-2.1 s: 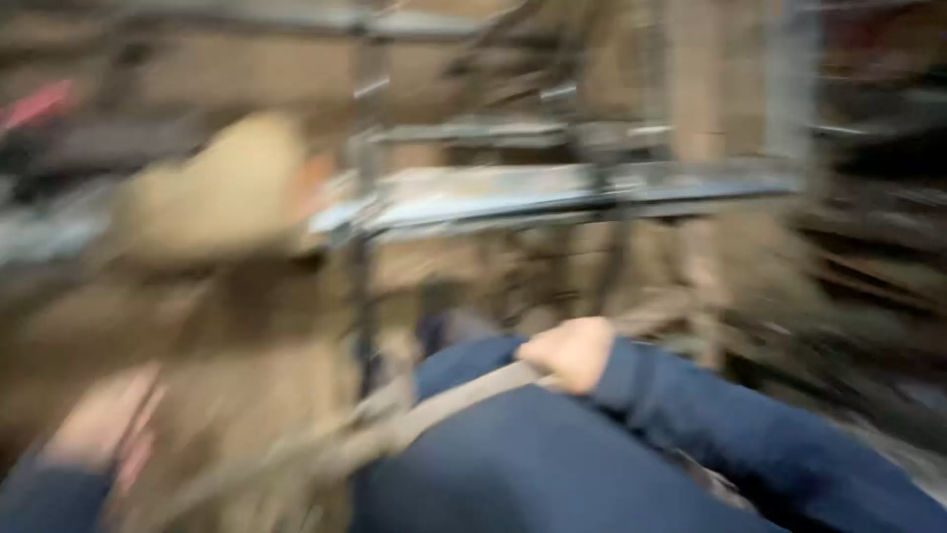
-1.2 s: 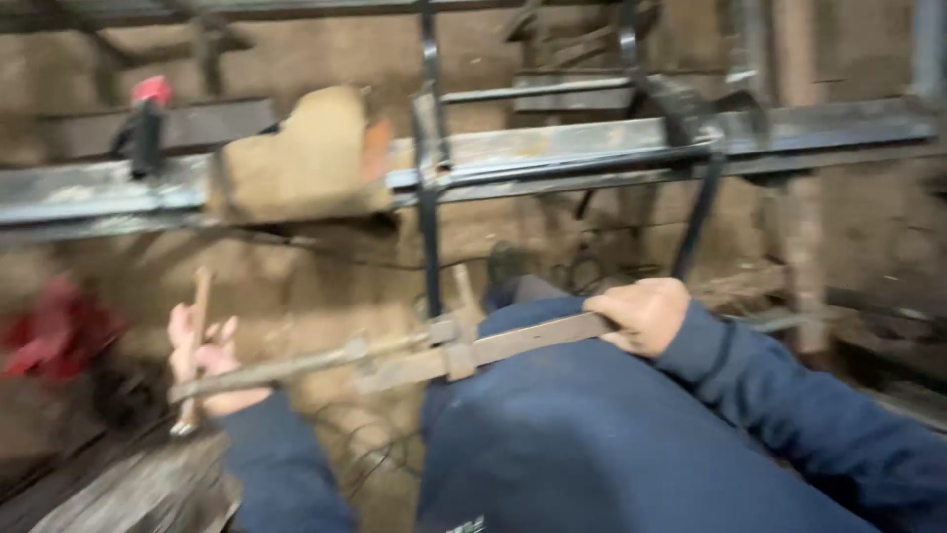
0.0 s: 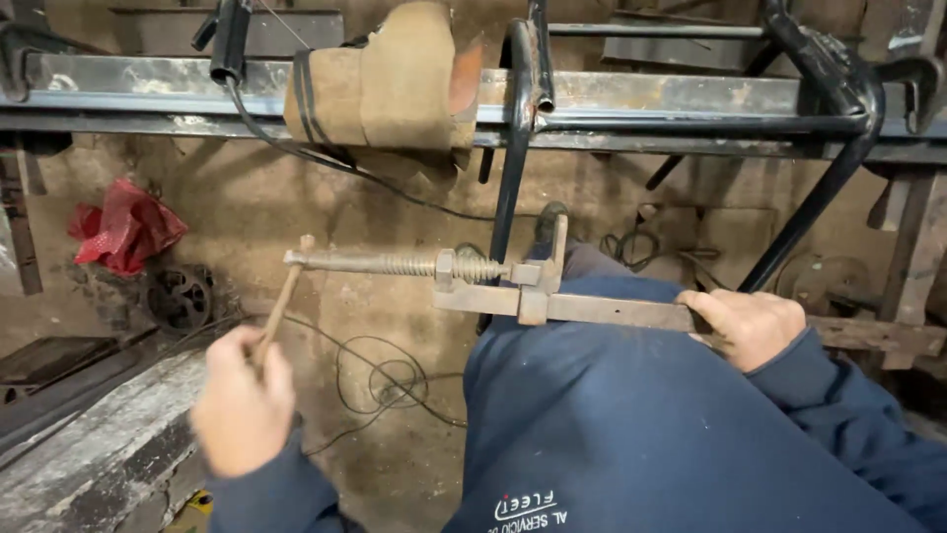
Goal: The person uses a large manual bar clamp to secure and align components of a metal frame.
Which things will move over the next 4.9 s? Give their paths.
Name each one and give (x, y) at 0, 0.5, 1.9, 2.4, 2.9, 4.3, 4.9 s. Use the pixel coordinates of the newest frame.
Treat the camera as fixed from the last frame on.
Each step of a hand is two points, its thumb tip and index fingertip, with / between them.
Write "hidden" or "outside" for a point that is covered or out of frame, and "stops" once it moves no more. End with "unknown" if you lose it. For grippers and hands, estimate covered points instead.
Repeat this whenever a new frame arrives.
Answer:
long rusty bar clamp: (614, 311) (599, 333) (586, 296) (580, 281) (575, 267) (559, 190) (567, 168)
left hand: (276, 342)/(249, 330) (289, 258)/(303, 266) (436, 310)/(431, 286) (463, 284)/(466, 269) (486, 250)/(485, 237) (465, 166)/(479, 160) (452, 155)/(460, 165)
right hand: (683, 332)/(683, 297) (682, 338)/(668, 310) (657, 303)/(640, 273) (653, 296)/(630, 256) (660, 279)/(639, 246) (621, 217)/(647, 187) (639, 185)/(661, 161)

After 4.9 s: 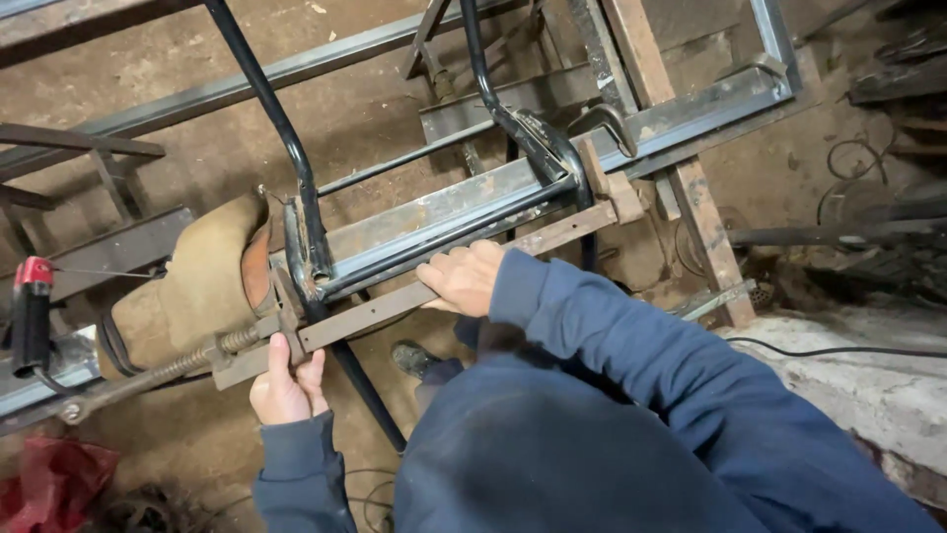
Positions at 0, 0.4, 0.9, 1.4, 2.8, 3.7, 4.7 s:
long rusty bar clamp: (377, 309) (412, 311) (392, 304) (401, 305) (425, 301) (417, 308) (406, 343)
left hand: (279, 340)/(294, 341) (298, 345)/(304, 343) (288, 345)/(307, 345) (280, 352)/(301, 362) (310, 354)/(315, 339) (326, 343)/(345, 341) (125, 503)/(61, 499)
right hand: (432, 305)/(439, 279) (429, 321)/(438, 295) (476, 302)/(466, 238) (626, 205)/(608, 159) (620, 215)/(601, 164) (447, 308)/(425, 280) (441, 351)/(462, 310)

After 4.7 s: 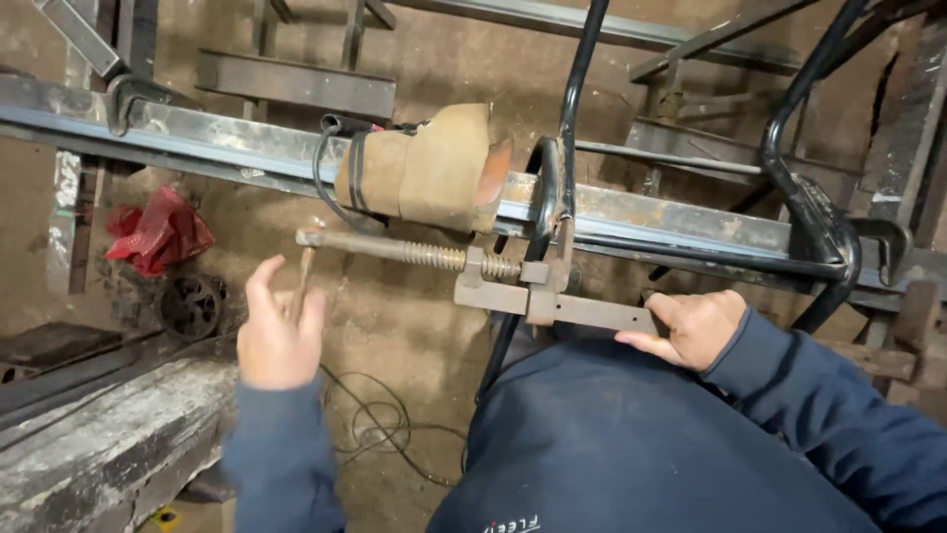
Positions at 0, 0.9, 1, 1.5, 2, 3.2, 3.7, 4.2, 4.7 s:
long rusty bar clamp: (614, 315) (621, 395) (622, 391) (615, 363) (604, 339) (606, 347) (613, 358) (607, 300) (605, 284)
left hand: (317, 296)/(278, 263) (325, 272)/(331, 290) (335, 284)/(339, 305) (315, 430)/(321, 454) (448, 386)/(438, 367) (542, 329)/(551, 306) (537, 327)/(547, 301) (502, 261)/(499, 251) (503, 273)/(499, 253)
right hand: (624, 340)/(663, 317) (639, 415)/(665, 386) (646, 417)/(672, 385) (631, 390)/(676, 363) (617, 370)/(663, 354) (622, 372)/(657, 352) (631, 387)/(663, 366) (604, 320)/(645, 306) (609, 293)/(629, 277)

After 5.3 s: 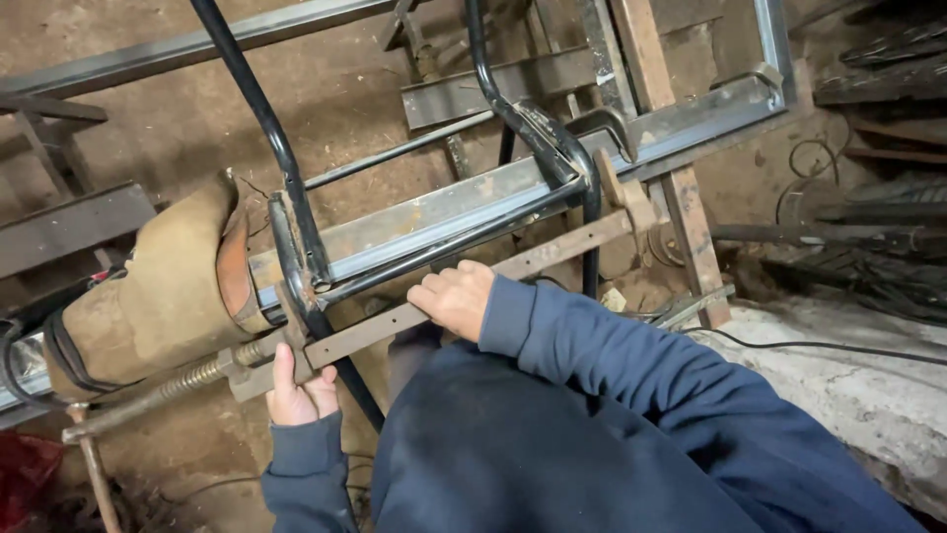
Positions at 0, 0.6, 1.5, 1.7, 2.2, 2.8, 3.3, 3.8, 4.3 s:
long rusty bar clamp: (392, 321) (405, 320) (392, 323) (386, 328) (359, 338) (359, 317) (390, 351) (436, 301) (369, 297)
left hand: (281, 350)/(288, 335) (291, 345)/(290, 344) (261, 387)/(263, 362) (243, 397)/(228, 362) (184, 407)/(169, 373) (118, 417)/(157, 374) outside/(157, 484) (350, 347)/(357, 322) (318, 338)/(260, 335)
right hand: (430, 310)/(422, 301) (491, 297)/(483, 273) (490, 300)/(491, 270) (493, 303)/(492, 273) (482, 325)/(490, 291) (485, 311)/(526, 288) (484, 320)/(507, 280) (518, 340)/(536, 270) (778, 305)/(729, 168)

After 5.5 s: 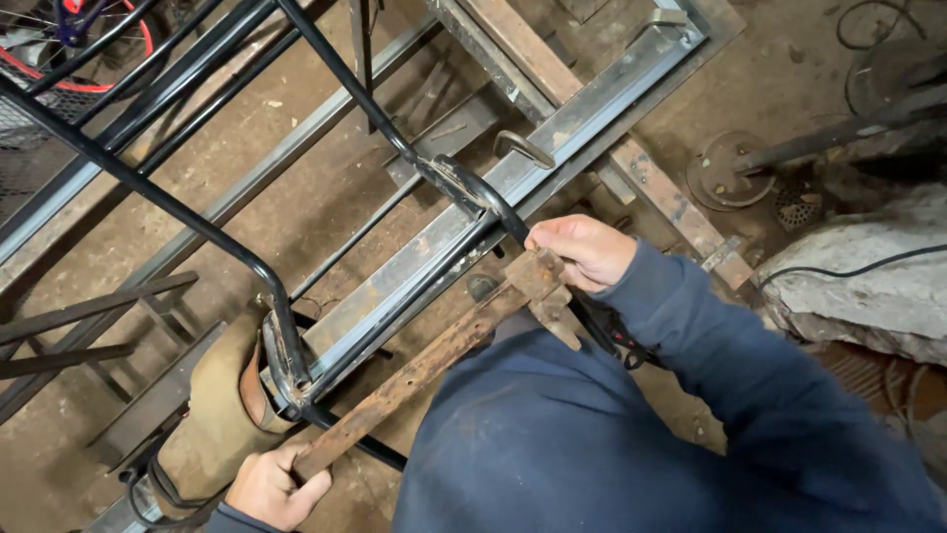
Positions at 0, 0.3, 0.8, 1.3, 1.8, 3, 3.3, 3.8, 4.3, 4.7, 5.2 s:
long rusty bar clamp: (348, 429) (353, 433) (361, 447) (362, 441) (360, 436) (355, 314) (346, 309) (347, 294) (339, 310) (349, 320) (358, 318)
small metal locking pin: hidden hidden (600, 246) (583, 278) (572, 293) hidden hidden hidden hidden hidden hidden
left hand: (329, 475)/(322, 454) (334, 476)/(328, 458) (341, 489)/(330, 466) (347, 484)/(337, 463) (351, 472)/(344, 455) (364, 337)/(341, 333) (352, 333)/(329, 331) (319, 336)/(300, 323) (216, 504)/(185, 522) (201, 498)/(210, 490) outside
right hand: (539, 237)/(530, 254) (542, 240)/(534, 255) (619, 213)/(605, 224) (606, 265)/(607, 257) (587, 298)/(591, 287) (382, 282)/(378, 280) (383, 287)/(372, 280) (369, 309)/(363, 277) (383, 294)/(378, 276) (389, 298)/(382, 281) (394, 301)/(384, 284)

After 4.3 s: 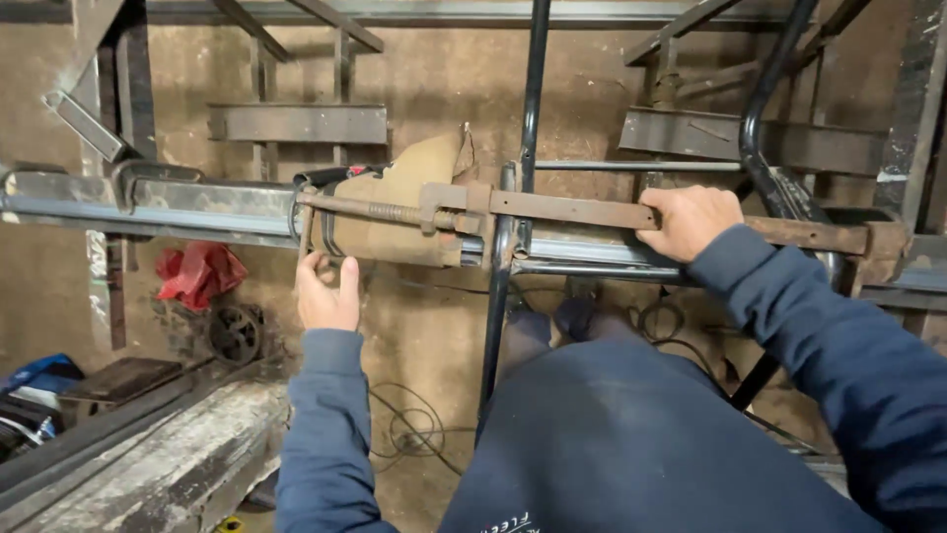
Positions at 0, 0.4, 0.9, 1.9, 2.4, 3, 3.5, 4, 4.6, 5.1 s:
long rusty bar clamp: (592, 212) (582, 225) (590, 230) (594, 231) (592, 234) (599, 235) (594, 236) (591, 235) stops
left hand: (351, 261)/(317, 251) (331, 242)/(336, 241) (299, 279)/(329, 296) (308, 267)/(306, 270) (291, 238)/(301, 246) (285, 225)/(295, 233) (307, 190)/(295, 198) (262, 170)/(254, 179) (195, 228)/(193, 250) (290, 184)/(272, 182)
right hand: (638, 234)/(649, 216) (639, 242)/(649, 224) (640, 248)/(648, 228) (628, 251)/(659, 232) (610, 282)/(659, 235) (610, 278)/(663, 238) (613, 282)/(666, 240) stops

